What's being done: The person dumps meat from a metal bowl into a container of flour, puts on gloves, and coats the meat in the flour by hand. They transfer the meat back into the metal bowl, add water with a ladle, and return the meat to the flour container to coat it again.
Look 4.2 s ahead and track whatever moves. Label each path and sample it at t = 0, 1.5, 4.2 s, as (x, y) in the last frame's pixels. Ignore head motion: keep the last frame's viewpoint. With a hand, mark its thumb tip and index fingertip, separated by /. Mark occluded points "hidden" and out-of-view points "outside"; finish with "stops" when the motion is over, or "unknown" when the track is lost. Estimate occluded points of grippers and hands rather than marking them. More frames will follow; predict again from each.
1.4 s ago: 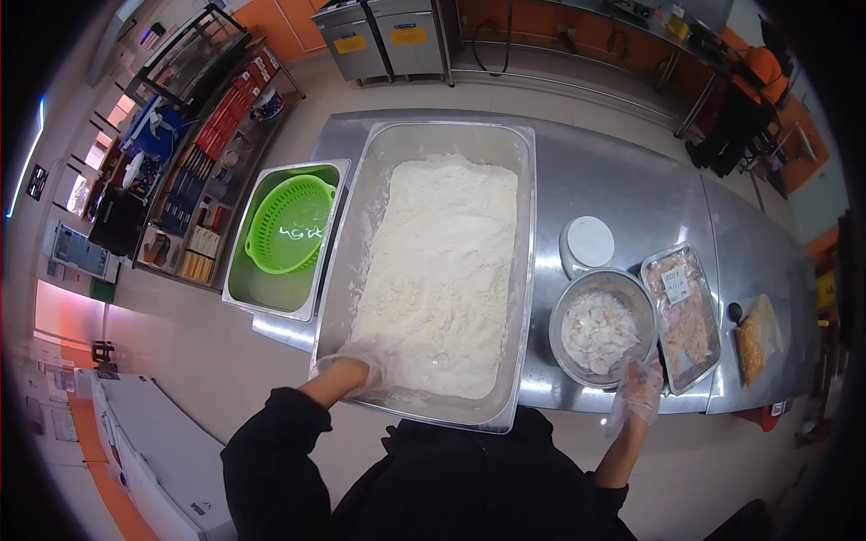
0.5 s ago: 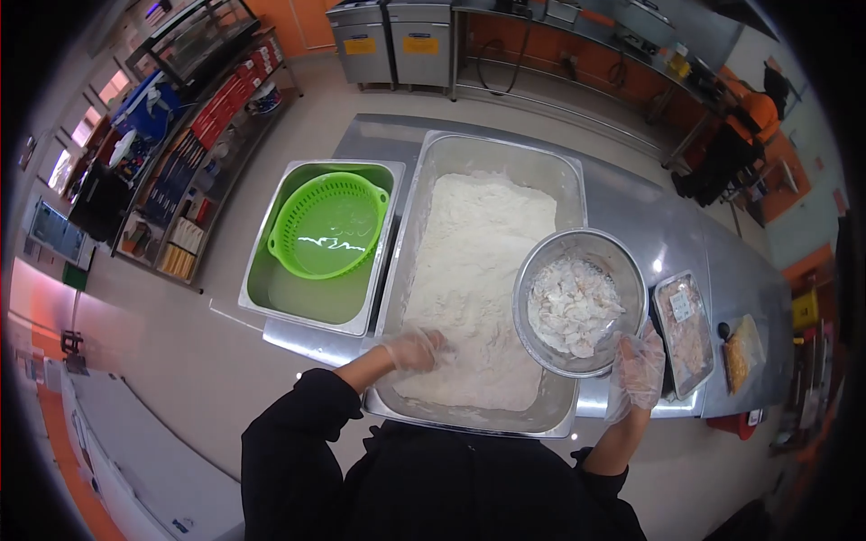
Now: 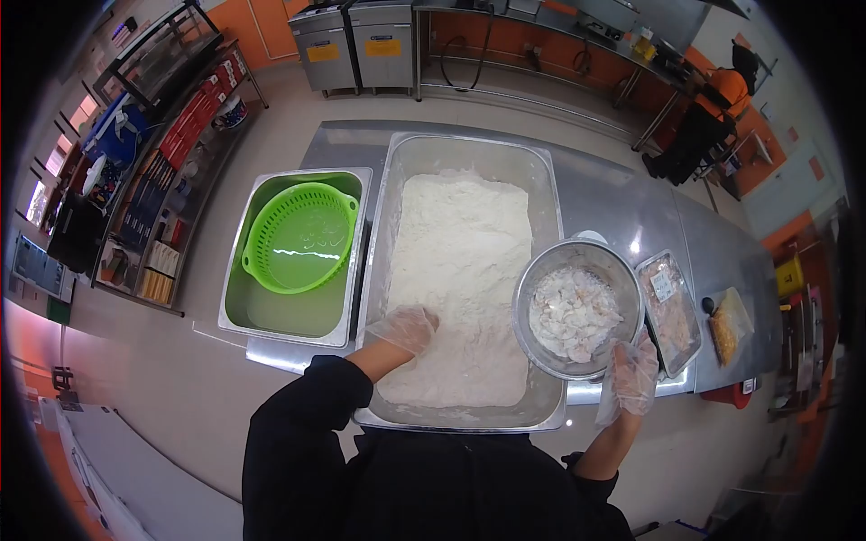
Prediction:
round metal bowl: (578, 308) (422, 305) (401, 343)
black ladle: (709, 310) (709, 310) (655, 229)
batch of floured meat pieces: (572, 314) (422, 310) (418, 347)
left hand: (428, 326)/(427, 325) (367, 347)/(367, 325) (423, 414)/(414, 418)
right hand: (618, 348)/(628, 327) (518, 314)/(524, 295) (700, 254)/(695, 245)

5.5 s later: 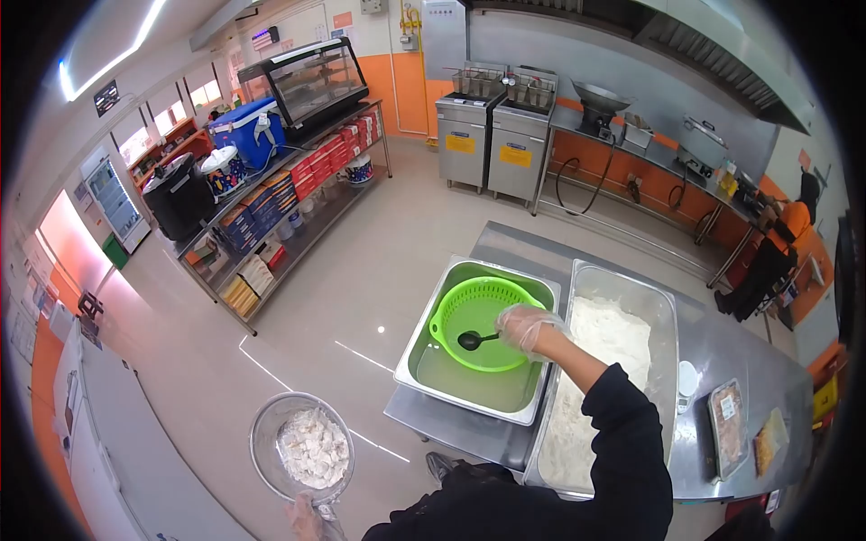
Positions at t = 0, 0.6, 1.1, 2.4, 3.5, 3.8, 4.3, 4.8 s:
round metal bowl: (302, 448) (335, 356) (410, 325) (410, 319) (377, 320) (376, 323) (415, 327) (503, 350)
black ladle: (482, 338) (471, 319) (505, 287) (455, 293) (501, 339) (465, 307) (432, 344) (695, 366)
batch of floured meat pieces: (313, 448) (344, 359) (408, 331) (403, 322) (369, 324) (371, 330) (410, 337) (506, 357)
left hand: (300, 501)/(302, 493) (317, 397)/(314, 405) (368, 350)/(369, 341) (371, 337)/(368, 321) (342, 342)/(336, 329) (339, 340)/(343, 325) (370, 342)/(371, 331) (466, 383)/(443, 364)
right hand: (506, 332)/(507, 330) (503, 331)/(503, 330) (546, 309)/(545, 309) (506, 326)/(499, 314) (527, 345)/(532, 345) (502, 331)/(505, 326) (479, 381)/(471, 363) (697, 399)/(700, 392)

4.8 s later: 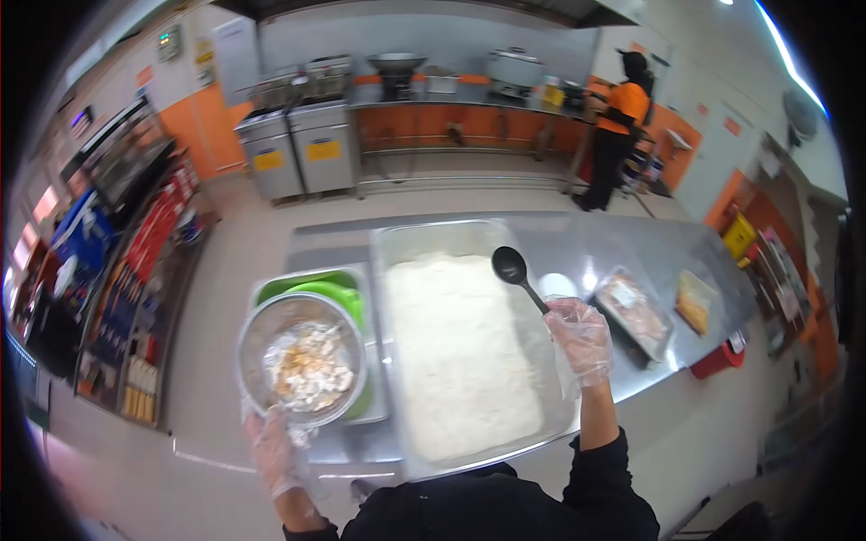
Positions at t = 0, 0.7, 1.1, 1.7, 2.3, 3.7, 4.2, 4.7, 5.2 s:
round metal bowl: (302, 360) (535, 329) (530, 335) (605, 317) (632, 331) (611, 351) (607, 355) stops
black ladle: (525, 285) (611, 307) (655, 336) (650, 345) stops
batch of floured meat pieces: (309, 365) (522, 342) (518, 346) (576, 335) (615, 346) (598, 369) (593, 377) (600, 361) (597, 380)
left hand: (277, 408)/(257, 397) (506, 375)/(479, 366) (501, 377)/(471, 374) (563, 353)/(553, 331) (603, 355)/(586, 338) (594, 381)/(581, 376) (590, 385)/(576, 378) stops
right hand: (548, 319)/(550, 309) (614, 330)/(616, 320) (650, 349)/(655, 344) (590, 326)/(582, 301) (614, 361)/(617, 331) (595, 389)/(591, 373) (595, 386)/(585, 374) (609, 370)/(604, 357) (601, 381)/(595, 367)

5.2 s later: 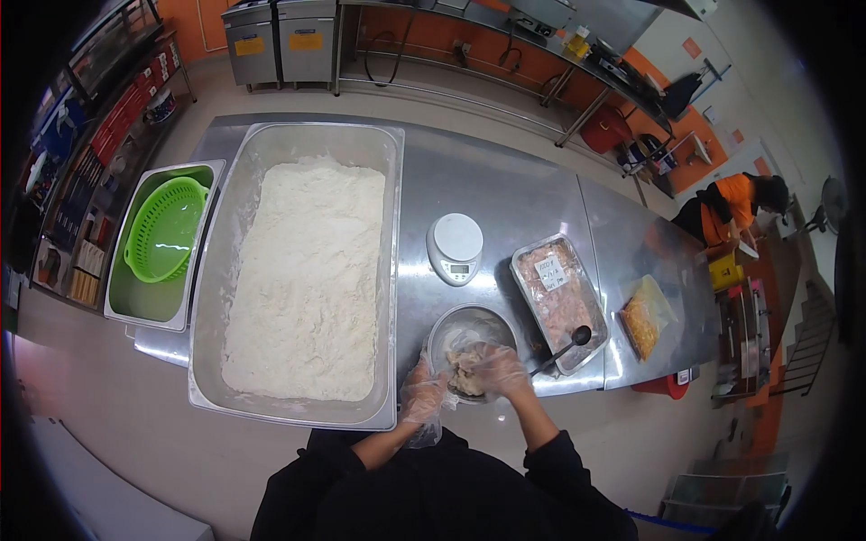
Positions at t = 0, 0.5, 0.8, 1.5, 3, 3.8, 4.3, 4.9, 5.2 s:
round metal bowl: (472, 350) (470, 349) (474, 347) (473, 346) (477, 335) (451, 333) stops
batch of floured meat pieces: (468, 369) (466, 351) (463, 354) (467, 365) (468, 347) (318, 306) (283, 333) (283, 333) (274, 336)
left hand: (445, 372)/(431, 357) (443, 369)/(429, 353) (446, 373)/(432, 360) (447, 371)/(433, 354) (456, 386)/(430, 338) (445, 425)/(444, 428) (190, 329)/(208, 302) (168, 305)/(175, 286) (175, 304)/(181, 286)
right hand: (471, 373)/(472, 352) (471, 362)/(471, 342) (456, 359)/(455, 340) (479, 369)/(471, 348) (457, 365)/(468, 341) (309, 328)/(315, 282) (315, 252)/(317, 241) (316, 270)/(321, 260) (277, 346)/(281, 332)

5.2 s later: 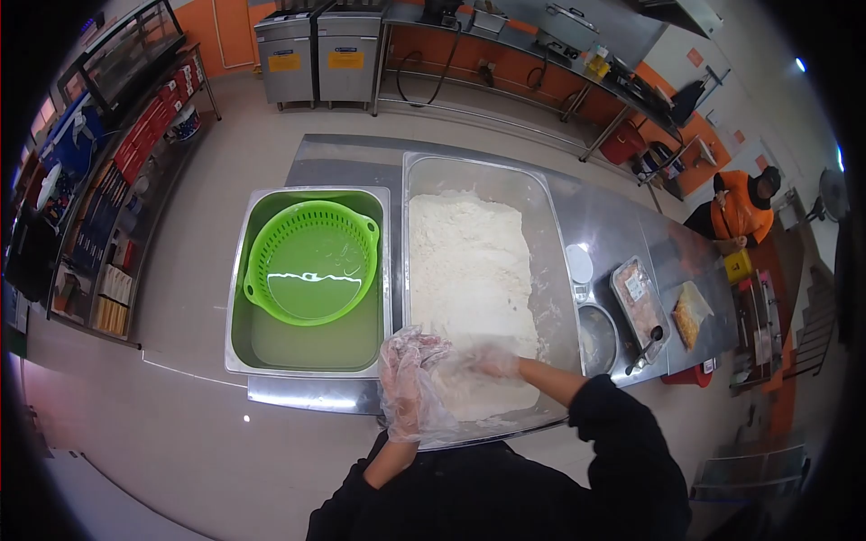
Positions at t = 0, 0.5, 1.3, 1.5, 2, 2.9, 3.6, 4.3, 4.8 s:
batch of floured meat pieces: (460, 364) (459, 361) (461, 341) (463, 345) (472, 373) (454, 339) (466, 327) (462, 363) (462, 364)
left hand: (413, 350)/(411, 330) (412, 355)/(406, 336) (408, 344)/(401, 323) stops
right hand: (464, 373)/(456, 360) (437, 372)/(429, 341) (452, 354)/(447, 323) (457, 346)/(449, 320) (481, 363)/(475, 362) (424, 349)/(428, 316) (443, 333)/(452, 297) (479, 365)/(465, 350) (452, 394)/(437, 364)

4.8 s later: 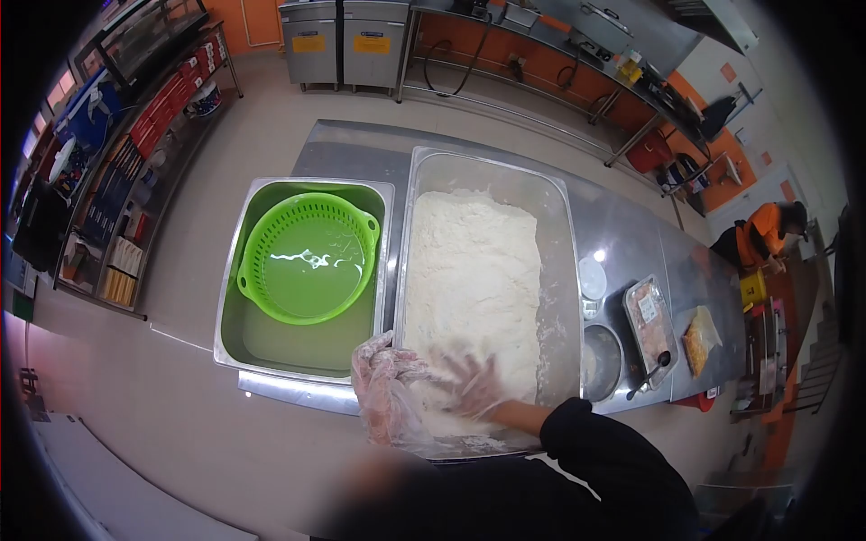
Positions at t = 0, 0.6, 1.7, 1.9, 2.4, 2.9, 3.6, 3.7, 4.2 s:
batch of floured meat pieces: (455, 377) (456, 347) hidden hidden (473, 368) (442, 393) (462, 351) stops
left hand: (388, 359)/(384, 337) (398, 353)/(394, 331) (403, 360)/(367, 318) (403, 357)/(370, 317) (404, 358)/(379, 319) (404, 359)/(377, 322) stops
right hand: (441, 407)/(430, 374) (439, 376)/(435, 338) (466, 268)/(465, 255) (431, 340)/(421, 332) (472, 375)/(469, 365) (433, 423)/(413, 393) (463, 349)/(461, 334) (466, 347)/(473, 329) (472, 352)/(480, 332)

